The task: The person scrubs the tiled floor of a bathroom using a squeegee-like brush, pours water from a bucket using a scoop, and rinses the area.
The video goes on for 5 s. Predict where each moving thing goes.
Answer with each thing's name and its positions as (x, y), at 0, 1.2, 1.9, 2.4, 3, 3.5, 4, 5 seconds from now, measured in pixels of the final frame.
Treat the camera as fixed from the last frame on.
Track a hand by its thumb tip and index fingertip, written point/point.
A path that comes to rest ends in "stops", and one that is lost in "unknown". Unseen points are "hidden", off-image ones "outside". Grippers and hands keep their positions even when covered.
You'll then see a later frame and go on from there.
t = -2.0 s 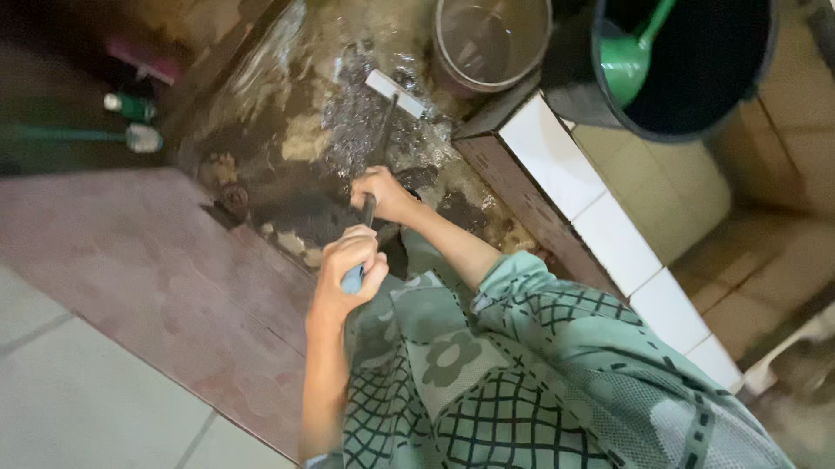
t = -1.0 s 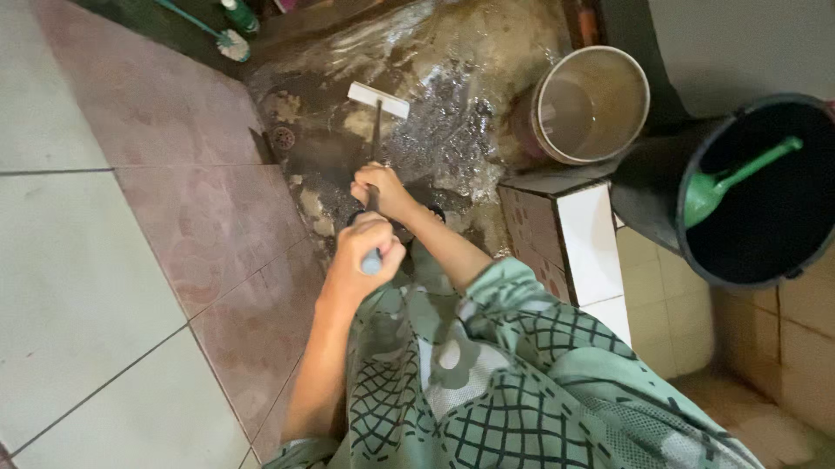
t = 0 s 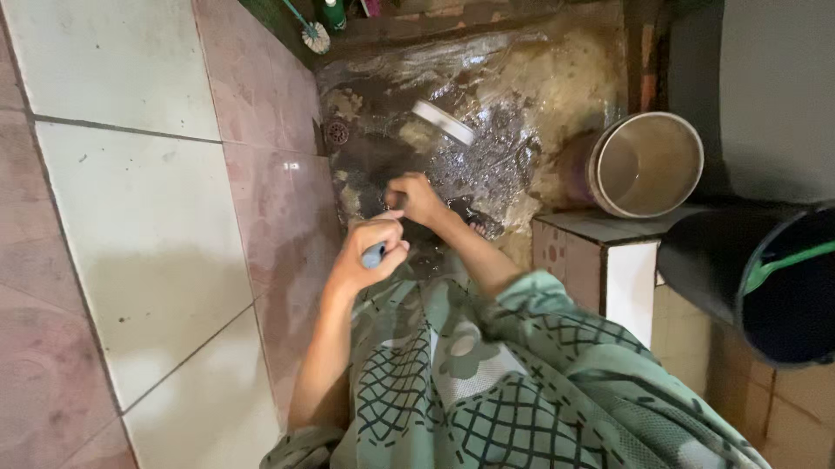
long-handled floor brush with white head: (420, 154) (500, 239) (425, 435) (445, 304) (430, 358) (416, 298) (435, 287) (440, 227)
left hand: (402, 245)/(378, 249) (529, 336)/(518, 346) outside (487, 410)/(487, 426) (470, 437)/(476, 459) (500, 372)/(499, 393) (546, 346)/(534, 361) (480, 350)/(484, 337)
right hand: (393, 203)/(397, 199) (494, 273)/(495, 270) (437, 439)/(440, 425) (466, 329)/(463, 325) (452, 371)/(447, 363) (445, 312)/(436, 303) (475, 295)/(474, 291) (515, 279)/(515, 268)

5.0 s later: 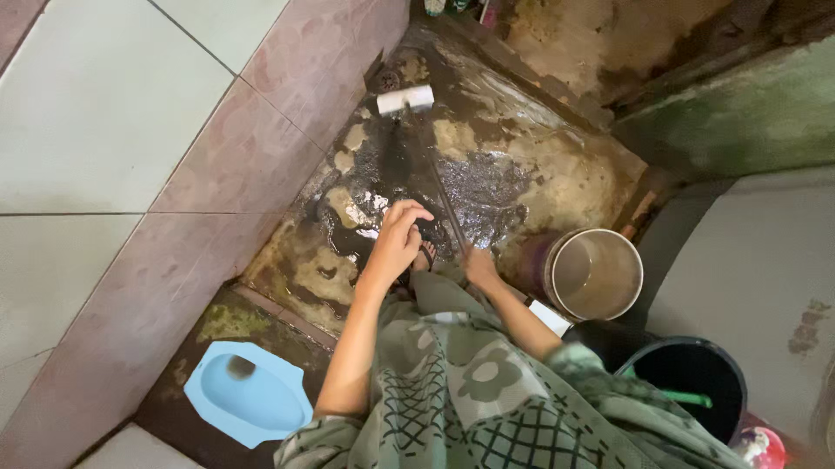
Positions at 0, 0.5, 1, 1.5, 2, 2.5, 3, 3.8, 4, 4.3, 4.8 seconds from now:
long-handled floor brush with white head: (432, 167) (449, 200) (404, 163) (393, 239) (387, 219) (384, 188) (390, 162) (391, 206) (394, 228) (388, 171) (389, 190)
left hand: (413, 232)/(427, 218) (388, 220)/(401, 207) (331, 251)/(343, 242) (316, 267)/(330, 260) (305, 273)/(318, 266) (303, 283)/(317, 276) (304, 280)/(318, 273) (296, 278)/(311, 272) (299, 274)/(312, 269) (292, 275)/(308, 270) (289, 270)/(305, 265)
right hand: (457, 255)/(463, 248) (502, 301)/(498, 283) (419, 252)/(426, 249) (415, 353)/(422, 350) (404, 319)/(406, 318) (400, 307)/(400, 286) (396, 259)/(401, 264) (418, 310)/(422, 305) (413, 346)/(418, 330) (392, 267)/(397, 261) (400, 300)/(405, 285)

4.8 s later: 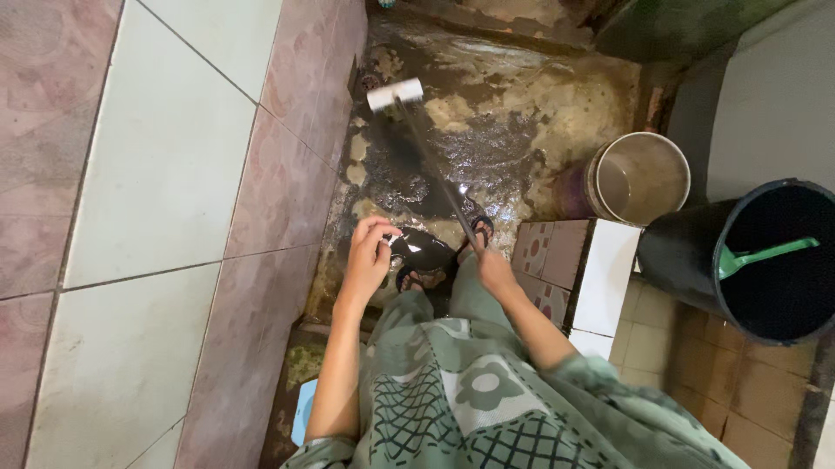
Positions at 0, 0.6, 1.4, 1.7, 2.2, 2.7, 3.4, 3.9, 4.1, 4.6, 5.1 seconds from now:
long-handled floor brush with white head: (428, 159) (441, 195) (459, 182) (445, 159) (447, 201) (441, 174) (430, 127) (424, 166) (411, 133) (421, 178) (446, 186)
left hand: (383, 245)/(396, 234) (406, 239)/(419, 230) (459, 261)/(475, 250) (456, 284)/(469, 272) (425, 264)/(439, 252) (395, 258)/(408, 246) (366, 251)/(379, 239) (362, 249)/(374, 238) (357, 251)/(370, 238) (370, 246)/(382, 235) (381, 246)/(394, 234)
right hand: (477, 257)/(476, 242) (502, 296)/(500, 284) (522, 269)/(517, 258) (494, 242)/(493, 231) (516, 286)/(509, 274) (504, 260)/(503, 255) (462, 210)/(467, 215) (471, 253)/(472, 246) (453, 217)/(457, 218) (474, 274)/(473, 272) (513, 278)/(511, 270)

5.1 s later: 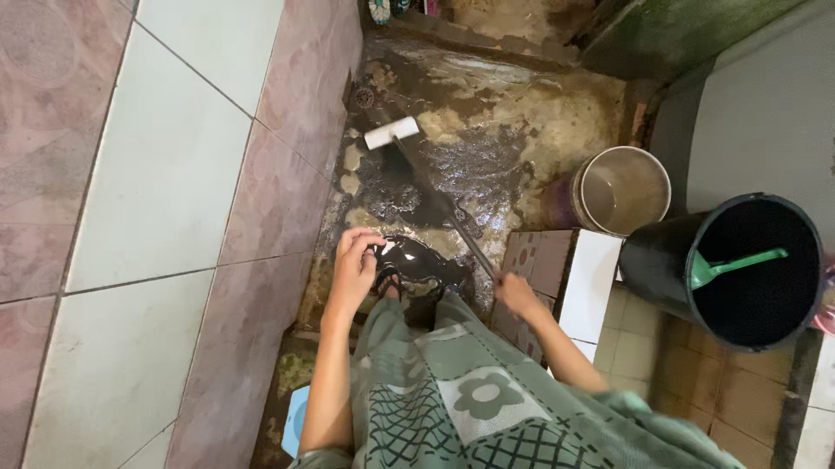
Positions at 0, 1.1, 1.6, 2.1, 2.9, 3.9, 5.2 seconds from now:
long-handled floor brush with white head: (434, 195) (412, 178) (439, 229) (424, 218) (437, 224) (421, 198) (425, 149)
left hand: (370, 253)/(381, 243) (371, 270)/(383, 257) (378, 268)/(391, 256) (386, 271)/(398, 259) (377, 269)/(388, 258) (372, 275)/(384, 266) (337, 255)/(350, 244)
right hand: (498, 285)/(497, 277) (464, 252)/(468, 254) (526, 317)/(522, 311) (489, 303)/(488, 306) (492, 317)/(490, 309) (465, 281)/(467, 281) (440, 229)/(443, 232)

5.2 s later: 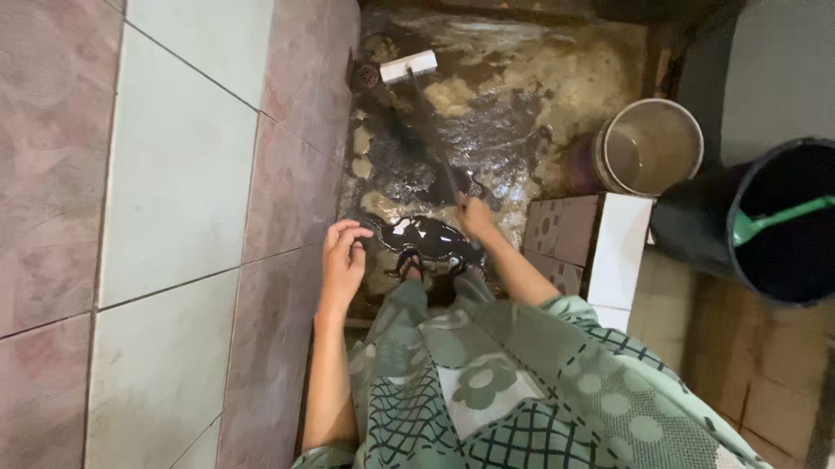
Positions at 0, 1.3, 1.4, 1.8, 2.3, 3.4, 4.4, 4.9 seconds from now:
long-handled floor brush with white head: (432, 126) (435, 239) (418, 241) (365, 220) (384, 133) (395, 75) (387, 34) (387, 30)
left hand: (355, 247)/(367, 235) (508, 236)/(492, 248) (502, 232)/(484, 245) (464, 221)/(458, 218) (504, 115)/(487, 130) (512, 26)/(492, 41) (492, 5)/(474, 27) (495, 17)/(476, 36)
right hand: (455, 209)/(459, 211) (471, 219)/(458, 228) (429, 234)/(433, 238) (394, 226)/(388, 213) (401, 148)/(406, 141) (403, 91)/(414, 92) (395, 58)/(404, 58) (396, 64)/(411, 63)

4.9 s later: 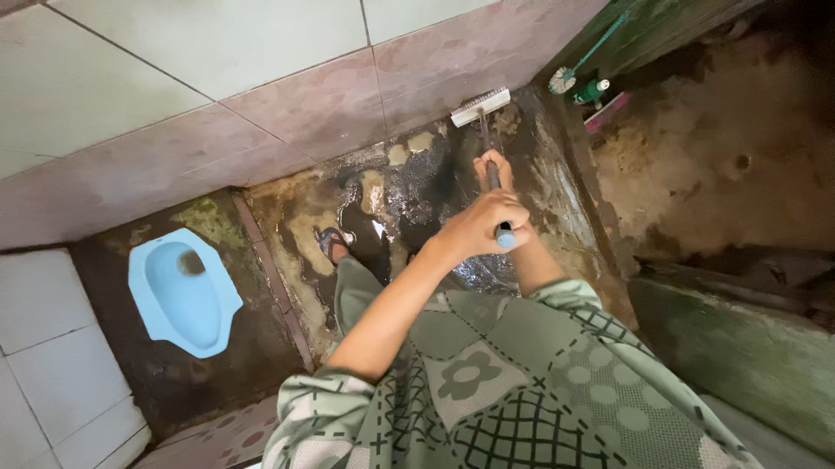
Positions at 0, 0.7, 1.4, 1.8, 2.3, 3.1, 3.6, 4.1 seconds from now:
long-handled floor brush with white head: (487, 139) (430, 170) (457, 170) (316, 229) (357, 199) (325, 201) (171, 265) (425, 165)
left hand: (529, 236)/(506, 228) (464, 277)/(440, 266) (471, 295)/(444, 289) (387, 320)/(361, 324) (317, 345)/(296, 347) (248, 371)/(227, 371) (197, 403)/(166, 412) (383, 318)/(355, 313)
right hand: (475, 157)/(483, 169) (421, 203)/(427, 186) (449, 181)/(450, 192) (332, 231)/(328, 228) (361, 223)/(366, 222) (342, 220)/(338, 224) (214, 274)/(223, 281) (416, 186)/(417, 186)

